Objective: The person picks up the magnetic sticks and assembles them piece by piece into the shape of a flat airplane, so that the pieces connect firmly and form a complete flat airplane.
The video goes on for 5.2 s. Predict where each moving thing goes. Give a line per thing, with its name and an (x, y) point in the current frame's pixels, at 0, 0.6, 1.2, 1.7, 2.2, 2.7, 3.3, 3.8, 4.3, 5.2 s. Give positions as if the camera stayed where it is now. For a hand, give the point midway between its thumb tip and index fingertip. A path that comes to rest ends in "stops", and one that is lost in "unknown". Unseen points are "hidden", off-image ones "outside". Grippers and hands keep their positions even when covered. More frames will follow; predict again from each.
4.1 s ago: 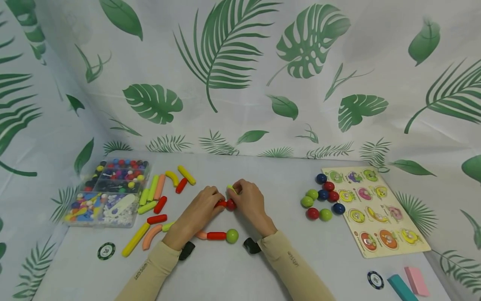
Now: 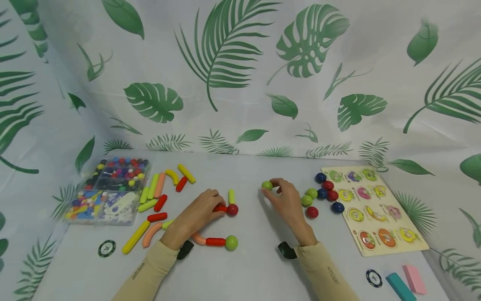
lime-green magnetic ball: (267, 186) (233, 181) (231, 182) stops
left hand: (233, 211) (233, 211) (235, 208) (238, 204) (237, 202) (237, 202) (234, 203) (224, 211) (189, 179) (181, 180)
right hand: (274, 186) (241, 181) (240, 183) (240, 184) (240, 183) (240, 184) (245, 184) (249, 208) (255, 215) (271, 211)

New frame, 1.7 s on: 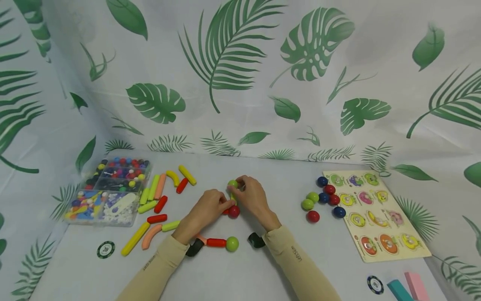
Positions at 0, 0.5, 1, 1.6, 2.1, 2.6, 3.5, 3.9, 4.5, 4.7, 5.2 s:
curved yellow magnetic stick: (174, 176) (174, 176) (174, 176) (174, 176) (174, 176) (174, 179) (176, 183) (202, 185) (255, 214) (258, 218) (255, 218)
left hand: (238, 206) (237, 205) (238, 204) (234, 205) (225, 213) (190, 180) (182, 181) (208, 186) (257, 213) (260, 218) (249, 209)
right hand: (241, 186) (241, 186) (241, 186) (247, 186) (250, 211) (256, 218) (272, 214) (276, 213) (284, 209) (284, 209) (273, 215)

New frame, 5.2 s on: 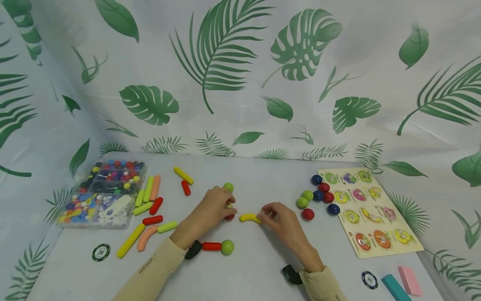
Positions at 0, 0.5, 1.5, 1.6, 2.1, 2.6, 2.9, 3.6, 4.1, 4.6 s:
curved yellow magnetic stick: (250, 217) (251, 217) (243, 182) stops
red magnetic ball: (307, 214) (307, 214) (307, 214) (307, 214) (307, 214) (307, 214) (308, 214) (308, 214) (295, 213) (271, 203)
left hand: (244, 208) (226, 198) (230, 192) (231, 193) (231, 195) (230, 193) (231, 191) (231, 187) (237, 182) (245, 180)
right hand: (268, 214) (262, 218) (255, 184) (253, 183) (252, 184) (270, 188) (296, 193) (315, 212) (300, 212) (277, 203)

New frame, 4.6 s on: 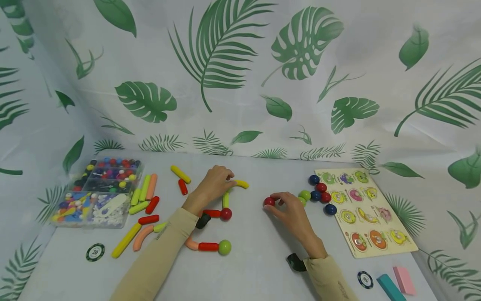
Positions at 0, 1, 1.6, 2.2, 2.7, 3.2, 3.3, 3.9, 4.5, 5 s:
red magnetic ball: (269, 202) (254, 191) stops
straight yellow magnetic stick: (180, 174) (180, 174) (180, 174) (180, 174) (185, 178) (182, 176) (183, 175) (209, 174) (257, 209) (256, 215)
left hand: (243, 180) (243, 183) (242, 181) (215, 176) (192, 169) (186, 173) (186, 173) (214, 176) (258, 209) (258, 212)
right hand: (275, 202) (260, 191) (259, 190) (261, 192) (263, 193) (269, 195) (271, 196) (276, 196) stops

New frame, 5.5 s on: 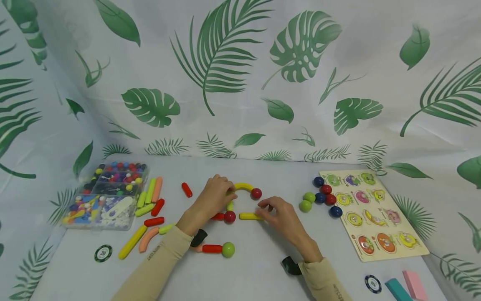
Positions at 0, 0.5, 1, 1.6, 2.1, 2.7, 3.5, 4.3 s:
straight yellow magnetic stick: (250, 217) (253, 216) (262, 207) (256, 210) stops
lime-green magnetic ball: (305, 206) (305, 206) (305, 206) (305, 206) (305, 206) (309, 205) (305, 217) (276, 223)
left hand: (244, 195) (238, 191) (238, 191) (238, 191) (238, 192) (235, 192) (258, 201) (266, 211)
right hand: (265, 210) (264, 218) (274, 212) (265, 210) (277, 203) (310, 202) (311, 215) (282, 223)

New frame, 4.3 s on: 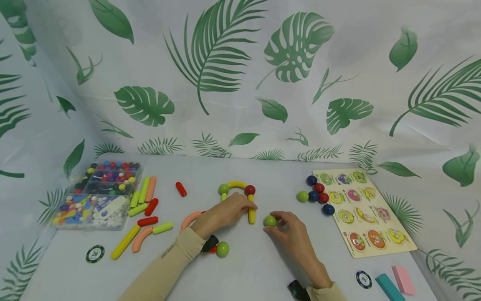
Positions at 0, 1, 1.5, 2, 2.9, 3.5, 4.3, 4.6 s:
lime-green magnetic ball: (270, 222) (255, 227) stops
short red magnetic stick: (181, 189) (181, 189) (181, 189) (184, 192) (184, 190) (208, 194) (244, 227) (243, 226)
left hand: (261, 209) (262, 207) (256, 204) (199, 182) (193, 190) (219, 196) (251, 228) (252, 226)
right hand: (276, 221) (263, 227) stops

